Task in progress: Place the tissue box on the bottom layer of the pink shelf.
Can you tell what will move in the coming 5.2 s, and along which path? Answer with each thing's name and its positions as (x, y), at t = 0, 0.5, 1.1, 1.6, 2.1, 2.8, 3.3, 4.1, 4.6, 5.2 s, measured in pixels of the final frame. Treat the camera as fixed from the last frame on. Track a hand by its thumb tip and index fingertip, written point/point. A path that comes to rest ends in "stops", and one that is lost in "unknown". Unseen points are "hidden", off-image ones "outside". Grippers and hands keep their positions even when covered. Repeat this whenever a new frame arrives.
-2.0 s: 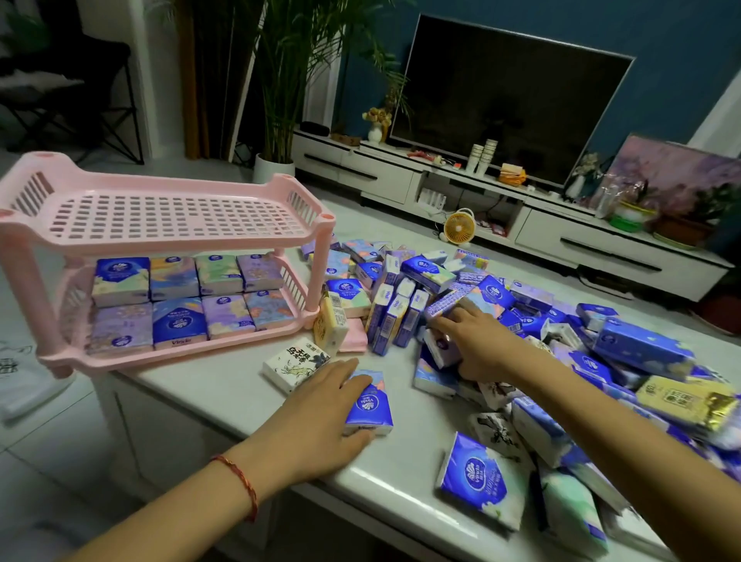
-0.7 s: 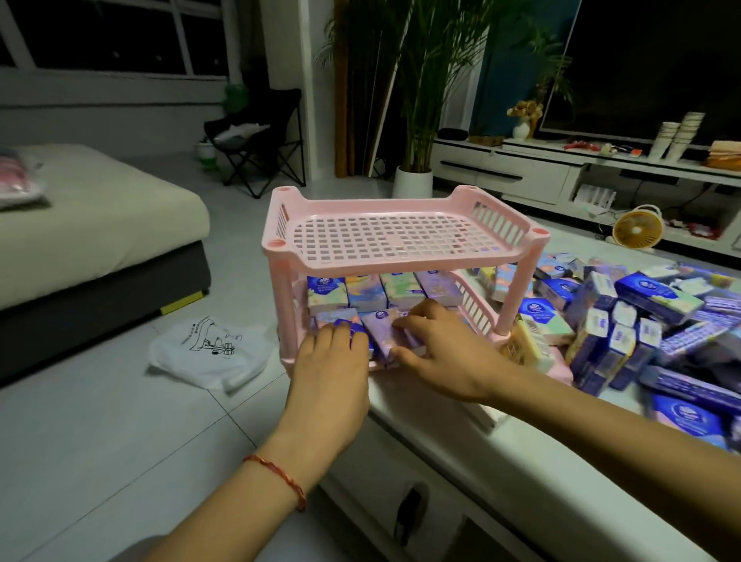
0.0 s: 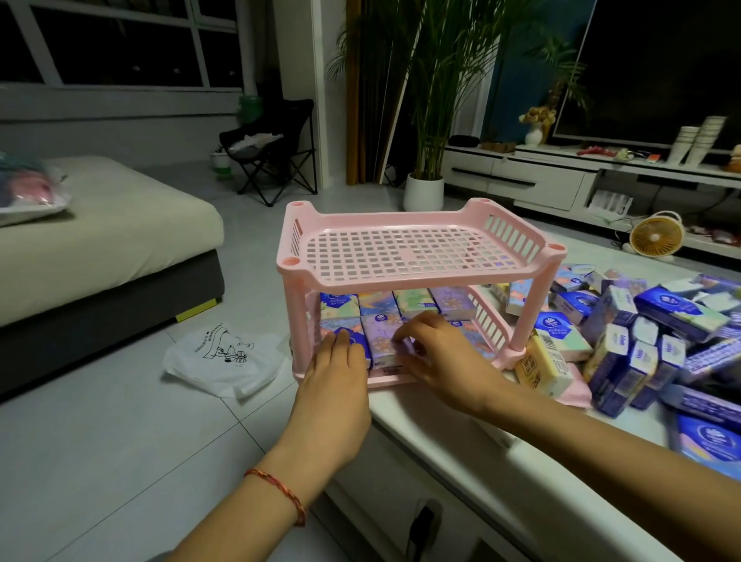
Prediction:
blue and sky-blue tissue pack: (625, 378) (625, 378) (625, 378) (635, 378) (646, 378) (538, 433) (469, 387) (390, 359) (437, 351) (474, 338)
yellow pastel tissue pack: (606, 358) (606, 358) (606, 358) (606, 358) (606, 358) (608, 357) (610, 337) (428, 339) stops
left hand: (359, 363)/(366, 326) (359, 372)/(360, 331) (369, 370)/(374, 322) (534, 439)/(534, 434) (582, 426)/(593, 439) (544, 441)/(563, 445) (472, 385)/(489, 388) (386, 356)/(399, 357) (430, 355)/(428, 340) (431, 375)/(432, 324)
right hand: (396, 346)/(393, 339) (399, 350)/(394, 340) (409, 363)/(391, 334) (590, 365)/(572, 347) (659, 392)/(674, 369) (648, 361)/(600, 322) (647, 342)/(669, 336) (452, 375)/(439, 356) (460, 362)/(475, 357) (473, 349)/(492, 343)

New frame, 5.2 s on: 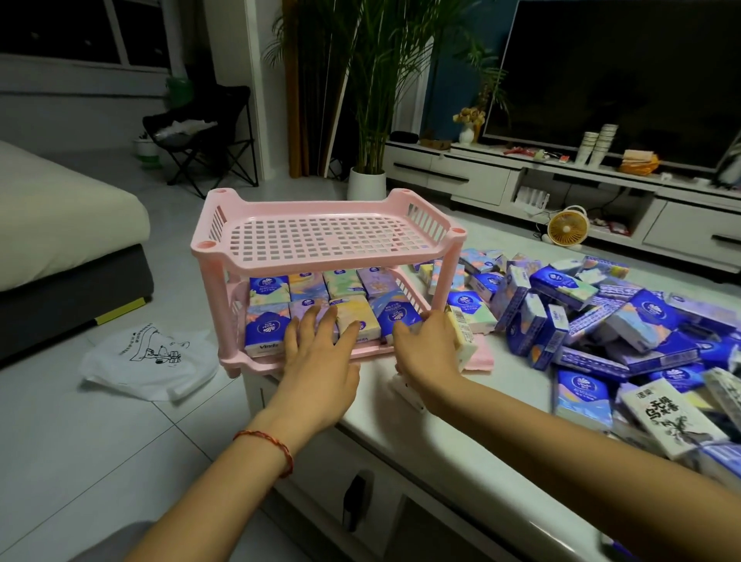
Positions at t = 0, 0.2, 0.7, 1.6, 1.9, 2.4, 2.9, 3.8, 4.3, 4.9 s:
blue tissue pack with pastel waves: (582, 399) (582, 399) (582, 399) (582, 399) (582, 399) (582, 399) (582, 399) (582, 399) (527, 409) (539, 412)
blue and purple tissue pack: (591, 364) (591, 364) (591, 364) (591, 364) (591, 364) (591, 364) (591, 364) (591, 364) (591, 364) (570, 364)
left hand: (356, 350)/(357, 304) (358, 352)/(357, 304) (358, 353)/(359, 303) (294, 285)/(282, 279) (303, 292)/(290, 281) (304, 297)/(292, 276) (307, 305)/(291, 307) (462, 364)/(470, 364) (510, 395)/(518, 388) (551, 443)/(534, 391)
right hand: (394, 325)/(412, 319) (396, 345)/(415, 319) (397, 351)/(388, 320) (365, 283)/(365, 282) (345, 289)/(357, 295) (345, 293)/(357, 287) (343, 297)/(354, 291) (555, 356)/(567, 355) (520, 439)/(504, 392) (576, 382)/(563, 347)

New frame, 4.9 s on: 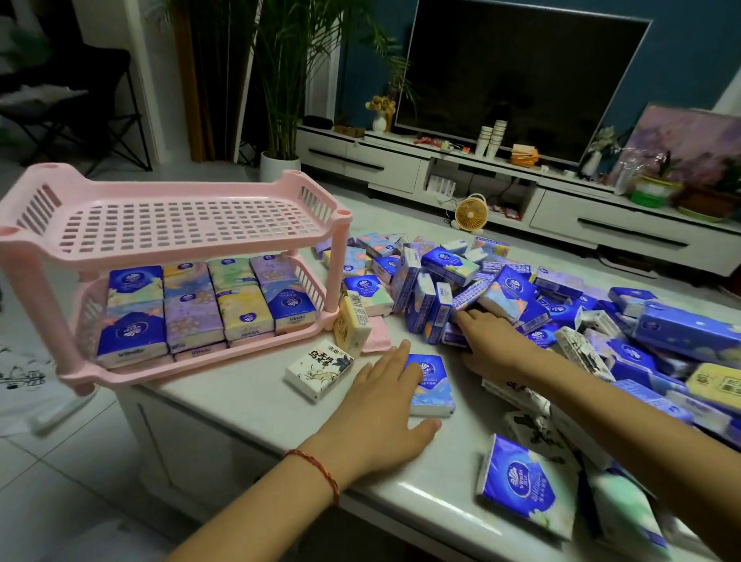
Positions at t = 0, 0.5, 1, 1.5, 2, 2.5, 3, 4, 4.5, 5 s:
blue tissue pack with pastel waves: (428, 384) (433, 396) (249, 308) (141, 350) (167, 344) (212, 293) (199, 290) (184, 280) stops
blue and purple tissue pack: (459, 336) (449, 342) (308, 321) (187, 283) (145, 288) (143, 285) (148, 286) (132, 281) stops
left hand: (438, 411)/(425, 365) (453, 422)/(434, 353) (275, 325)/(237, 262) (175, 364)/(127, 294) (198, 361)/(156, 289) (198, 319)/(149, 262) (186, 312)/(141, 267) (178, 301)/(126, 262) (178, 299)/(126, 259) (176, 300)/(132, 261)
right hand: (464, 352)/(454, 321) (435, 333)/(456, 330) (311, 318)/(311, 319) (194, 276)/(203, 284) (182, 266)/(191, 298) (217, 282)/(227, 272) (204, 307)/(197, 288) (198, 288)/(180, 268) stops

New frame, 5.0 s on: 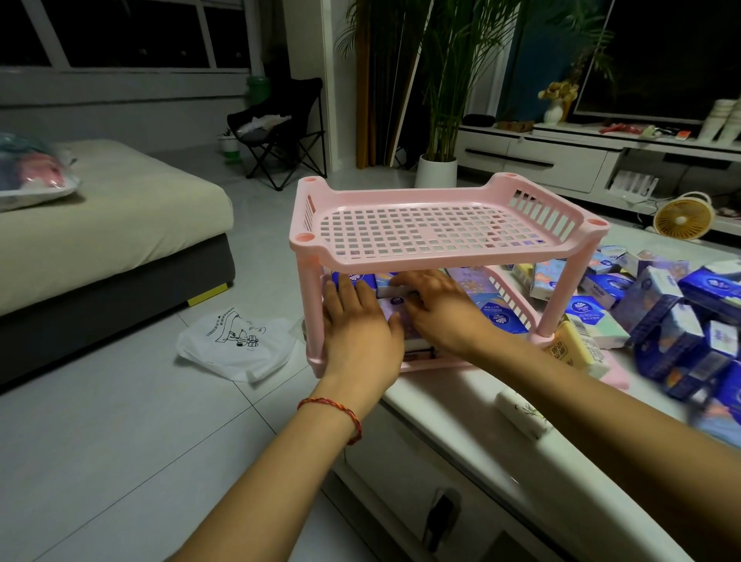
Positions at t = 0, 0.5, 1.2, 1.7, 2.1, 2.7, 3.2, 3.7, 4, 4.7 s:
navy and peach tissue pack: (724, 406) (724, 406) outside outside outside (699, 472) (589, 402) (470, 294) (452, 284) (440, 280)
blue tissue pack with orange spot: (704, 358) (704, 358) (704, 358) (707, 365) (711, 371) (635, 434) (484, 333) (413, 369) (418, 360) (459, 362)
left hand: (391, 304)/(357, 263) (436, 311)/(435, 297) (604, 422)/(616, 424) (622, 440)/(637, 436) outside/(700, 350) (674, 499)/(619, 364) (525, 373)/(471, 283) (464, 413)/(412, 320) (457, 392)/(413, 306) (495, 386)/(449, 305)
right hand: (408, 296)/(390, 275) (440, 315)/(433, 307) (724, 354)/(721, 331) (669, 362)/(698, 339) (707, 356)/(670, 322) (656, 475)/(685, 427) (560, 446)/(558, 360) (457, 305)/(456, 266) (451, 277)/(442, 262) (444, 280)/(442, 265)

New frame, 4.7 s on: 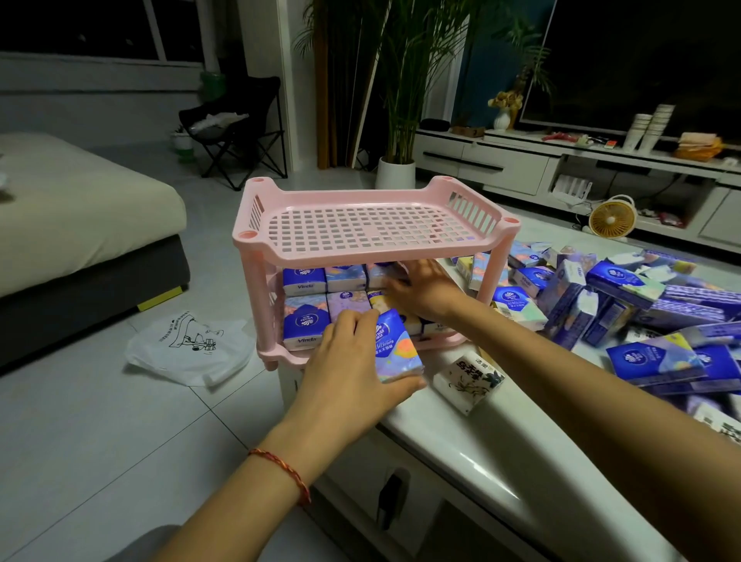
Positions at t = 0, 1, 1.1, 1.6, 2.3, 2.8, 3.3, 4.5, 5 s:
navy and peach tissue pack: (386, 275) (406, 273) (406, 273) (406, 273) (387, 272) stops
blue tissue pack with orange spot: (394, 345) (426, 303) (427, 305) (426, 298) (423, 278) (421, 275) stops
left hand: (427, 366)/(388, 296) (406, 296)/(383, 259) (397, 289)/(385, 255) (385, 288)/(378, 257) (380, 293)/(377, 257) (379, 295)/(376, 257) (377, 299)/(379, 257) (341, 289)/(341, 257) (381, 288)/(376, 260)
right hand: (390, 275)/(389, 262) (431, 297)/(449, 291) (422, 302)/(448, 288) (416, 308)/(436, 290) (417, 297)/(424, 272) (414, 294)/(415, 273) (424, 284)/(412, 264) (398, 287)/(388, 268) (414, 291)/(409, 267)

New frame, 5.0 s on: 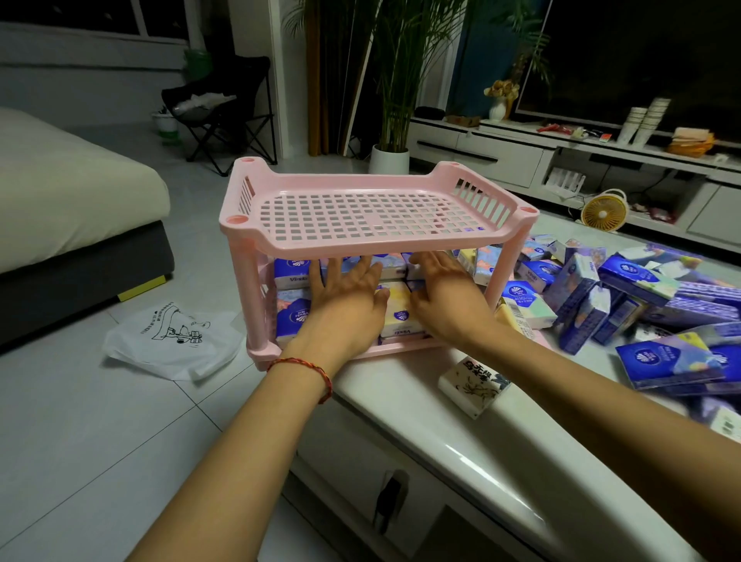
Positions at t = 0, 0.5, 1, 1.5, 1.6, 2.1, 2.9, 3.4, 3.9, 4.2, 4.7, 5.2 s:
blue and yellow tissue pack: (669, 360) (669, 360) (669, 360) (612, 362) (605, 364) (594, 470) (574, 457) (360, 336) (329, 309) (308, 293) stops
navy and pink tissue pack: (730, 374) (730, 374) hidden hidden hidden hidden (668, 354) (451, 294) (370, 304) (372, 300) (359, 296) (355, 296)
left hand: (383, 281)/(377, 251) (411, 283)/(412, 276) (518, 375)/(532, 356) (575, 405)/(586, 387) (577, 405)/(588, 384) (632, 446)/(595, 402) (612, 478)/(579, 409) (379, 358)/(357, 299) (343, 319)/(343, 282) (307, 380)/(327, 331) (324, 376)/(312, 325) (331, 378)/(319, 317)
right hand: (419, 285)/(412, 259) (455, 301)/(428, 277) (685, 325)/(650, 311) (635, 383)/(635, 367) (618, 386)/(624, 367) (613, 380)/(600, 371) (641, 353)/(654, 340) (426, 302)/(456, 291) (367, 315)/(379, 299) (371, 329)/(365, 292) (372, 320)/(363, 297) (364, 315)/(355, 291)

